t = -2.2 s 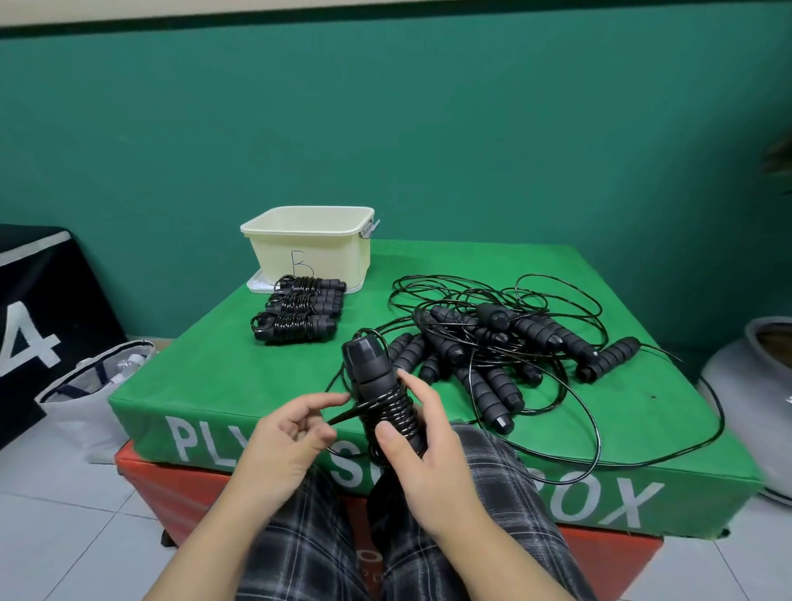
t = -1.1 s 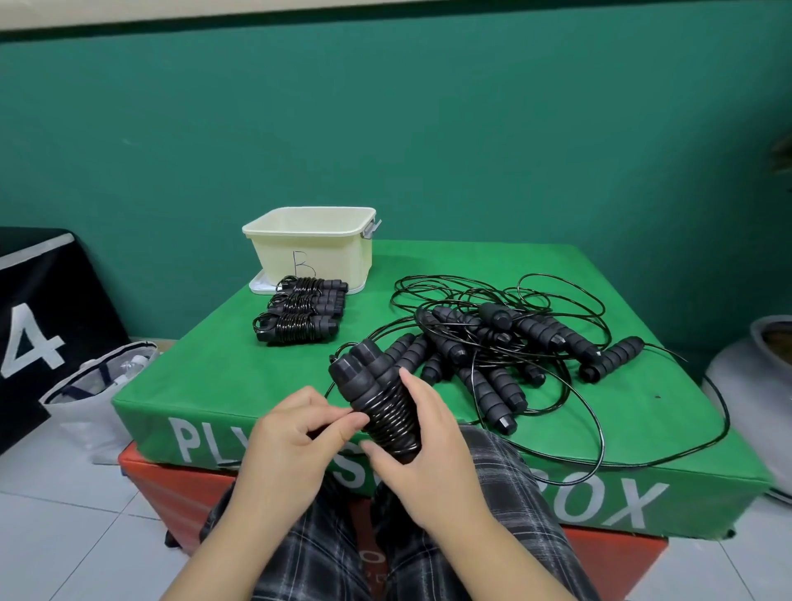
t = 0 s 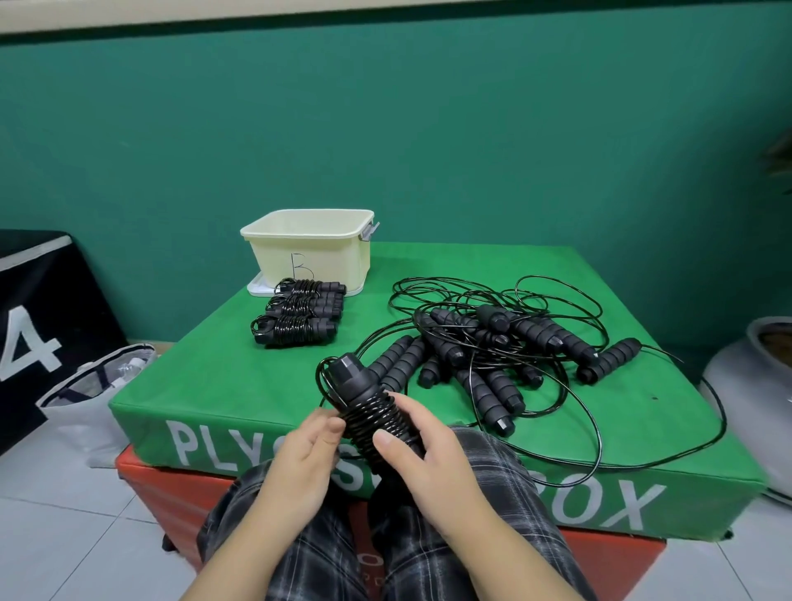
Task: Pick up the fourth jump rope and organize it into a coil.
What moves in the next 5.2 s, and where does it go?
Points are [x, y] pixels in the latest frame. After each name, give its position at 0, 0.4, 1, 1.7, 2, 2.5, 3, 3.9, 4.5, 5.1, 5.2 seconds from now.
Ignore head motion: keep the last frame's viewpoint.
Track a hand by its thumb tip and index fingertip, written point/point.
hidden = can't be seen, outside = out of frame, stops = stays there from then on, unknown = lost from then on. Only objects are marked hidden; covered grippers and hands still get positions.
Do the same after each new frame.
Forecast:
coiled black jump rope: [371, 415] [375, 407] [400, 398] [377, 419] [388, 408] [386, 411] [377, 410] [428, 434] [435, 437] [436, 445] [437, 445]
left hand: [344, 414]/[364, 422] [354, 419]/[361, 428] [365, 432]/[385, 397] [350, 410]/[344, 438] [379, 432]/[343, 450] [364, 407]/[351, 417] [409, 399]/[378, 373] [458, 407]/[426, 374] [456, 407]/[435, 375] [446, 413]/[434, 383] [445, 407]/[432, 381]
right hand: [372, 437]/[376, 397] [402, 406]/[388, 372] [375, 433]/[409, 367] [377, 433]/[371, 391] [416, 409]/[401, 366] [356, 451]/[399, 365] [393, 417]/[386, 363] [444, 391]/[455, 369] [478, 390]/[493, 342] [460, 388]/[464, 352] [459, 391]/[461, 361]

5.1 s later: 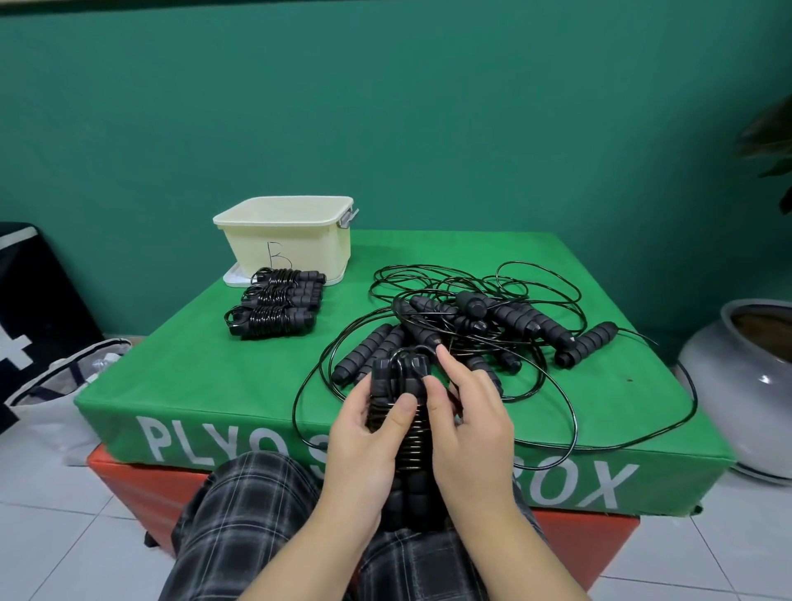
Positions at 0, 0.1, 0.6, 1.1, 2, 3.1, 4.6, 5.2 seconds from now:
coiled black jump rope: [408, 434] [410, 433] [409, 423] [413, 418] [431, 418] [449, 405] [397, 390] [403, 384]
left hand: [418, 400]/[408, 370] [417, 395]/[405, 369] [424, 391]/[399, 353] [424, 377]/[392, 346] [428, 391]/[410, 329] [433, 355]/[448, 307] [361, 343]/[362, 342] [340, 364]/[330, 357]
right hand: [432, 375]/[437, 339] [431, 378]/[433, 347] [426, 380]/[417, 351] [434, 389]/[426, 345] [443, 373]/[420, 353] [466, 375]/[458, 363] [383, 399]/[386, 354] [392, 387]/[399, 344]

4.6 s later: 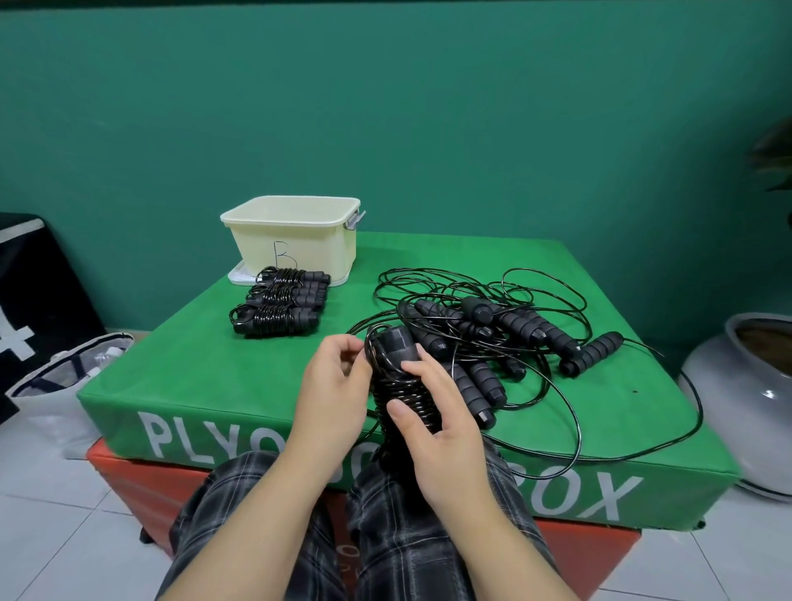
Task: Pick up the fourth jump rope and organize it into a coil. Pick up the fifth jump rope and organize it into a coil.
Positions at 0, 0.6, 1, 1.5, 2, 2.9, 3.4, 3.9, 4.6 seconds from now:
coiled black jump rope: [403, 394] [409, 389] [397, 386] [374, 394] [263, 359] [271, 338] stops
loose black jump rope: [528, 331] [528, 331] [528, 331] [528, 331] [528, 331] [528, 331] [528, 331] [493, 325] [480, 344]
left hand: [367, 345]/[368, 345] [345, 366]/[336, 359] [364, 346]/[384, 374] [325, 368]/[324, 411] [204, 356]/[233, 357] [288, 344]/[245, 351] [373, 396]/[366, 363] [365, 405]/[362, 378] [365, 406]/[362, 381]
right hand: [389, 403]/[393, 358] [398, 391]/[407, 348] [362, 424]/[407, 349] [358, 432]/[385, 377] [399, 378]/[406, 356] [402, 368]/[399, 347] [461, 301]/[474, 275] [460, 350]/[481, 336] [479, 370]/[488, 347]

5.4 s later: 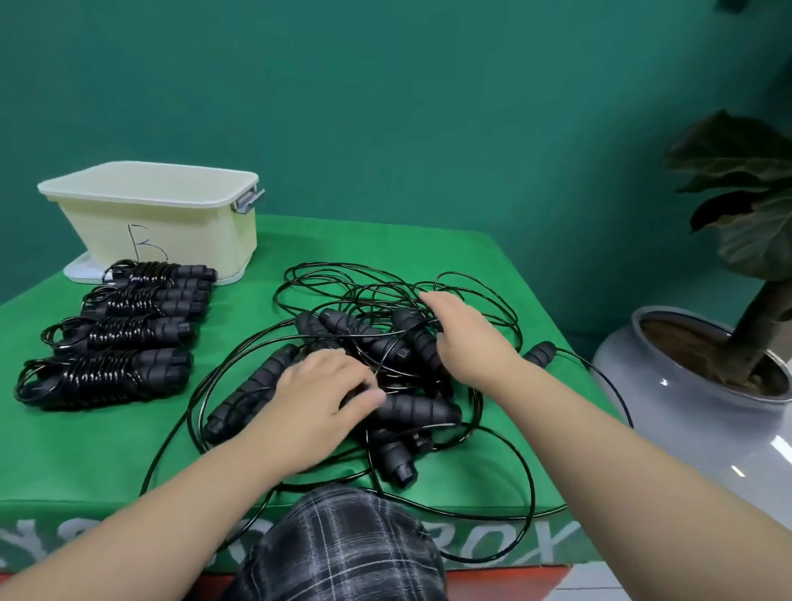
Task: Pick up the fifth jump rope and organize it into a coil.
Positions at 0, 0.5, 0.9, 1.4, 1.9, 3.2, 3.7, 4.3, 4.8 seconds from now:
loose black jump rope: [415, 403] [383, 359] [360, 327] [365, 301] [301, 327] [380, 317] [405, 303] [370, 279] [385, 384]
left hand: [386, 394]/[380, 393] [369, 346]/[330, 290] [373, 273]/[348, 230] [264, 272]/[264, 311] [289, 195]/[285, 198] [397, 268]/[400, 251] [435, 157]/[485, 192] outside outside
right hand: [447, 333]/[420, 292] [406, 263]/[396, 266] [387, 232]/[377, 234] [452, 206]/[456, 196] [254, 343]/[268, 319] [400, 109]/[395, 166] [396, 22]/[386, 87] [504, 307]/[508, 328] [560, 320]/[603, 380]

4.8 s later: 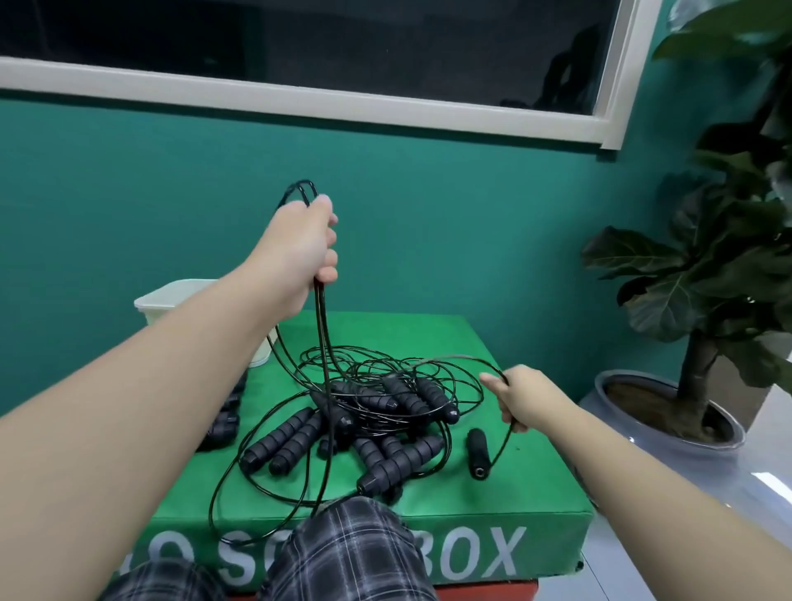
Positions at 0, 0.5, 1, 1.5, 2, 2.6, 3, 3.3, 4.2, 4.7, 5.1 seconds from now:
loose black jump rope: [371, 397] [395, 450] [391, 485] [388, 491] [492, 423] [510, 411] [501, 409] [474, 403] [339, 417] [336, 434] [326, 441]
left hand: [326, 211]/[328, 217] [401, 338]/[376, 328] [332, 332]/[326, 335] [306, 331]/[306, 333] [291, 335]/[288, 368] [375, 408]/[367, 407] [345, 292]/[345, 310] [305, 276]/[304, 284] [330, 368]/[329, 343] [344, 416]/[338, 383] [354, 420]/[337, 389]
right hand: [480, 374]/[506, 408] [397, 356]/[395, 372] [379, 447]/[383, 418] [409, 540]/[402, 474] [475, 433]/[479, 436] [483, 430]/[499, 414] [474, 429]/[490, 419] [446, 421]/[460, 408] [315, 450]/[318, 427] [344, 476]/[324, 455] [329, 476]/[320, 445]

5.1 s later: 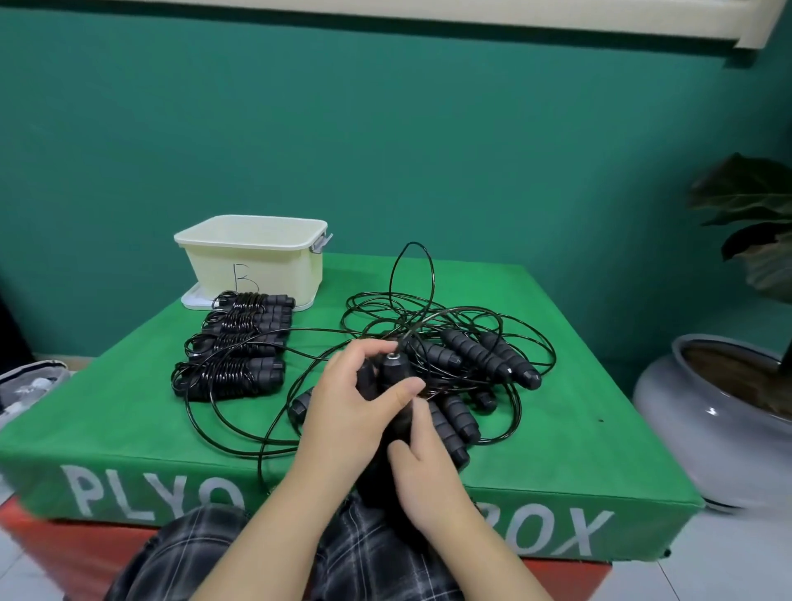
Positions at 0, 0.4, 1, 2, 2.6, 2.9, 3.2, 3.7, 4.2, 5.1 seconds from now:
loose black jump rope: [390, 403] [376, 410] [344, 457] [329, 450] [339, 445] [339, 444] [338, 448] [338, 446] [404, 402] [446, 406]
left hand: [427, 382]/[406, 342] [389, 357]/[365, 346] [358, 384]/[373, 377] [287, 387]/[261, 427] [278, 371]/[268, 422] [310, 376]/[274, 419] [310, 391]/[268, 428] [303, 378]/[263, 430] [333, 377]/[350, 358] [386, 480]/[397, 442]
right hand: [391, 441]/[381, 406] [346, 467]/[388, 383] [358, 490]/[361, 435] [358, 482]/[368, 437] [368, 482]/[370, 434] [357, 482]/[370, 447] [363, 480]/[376, 448] [369, 480]/[368, 442] [372, 444]/[387, 441] [391, 453]/[390, 436]

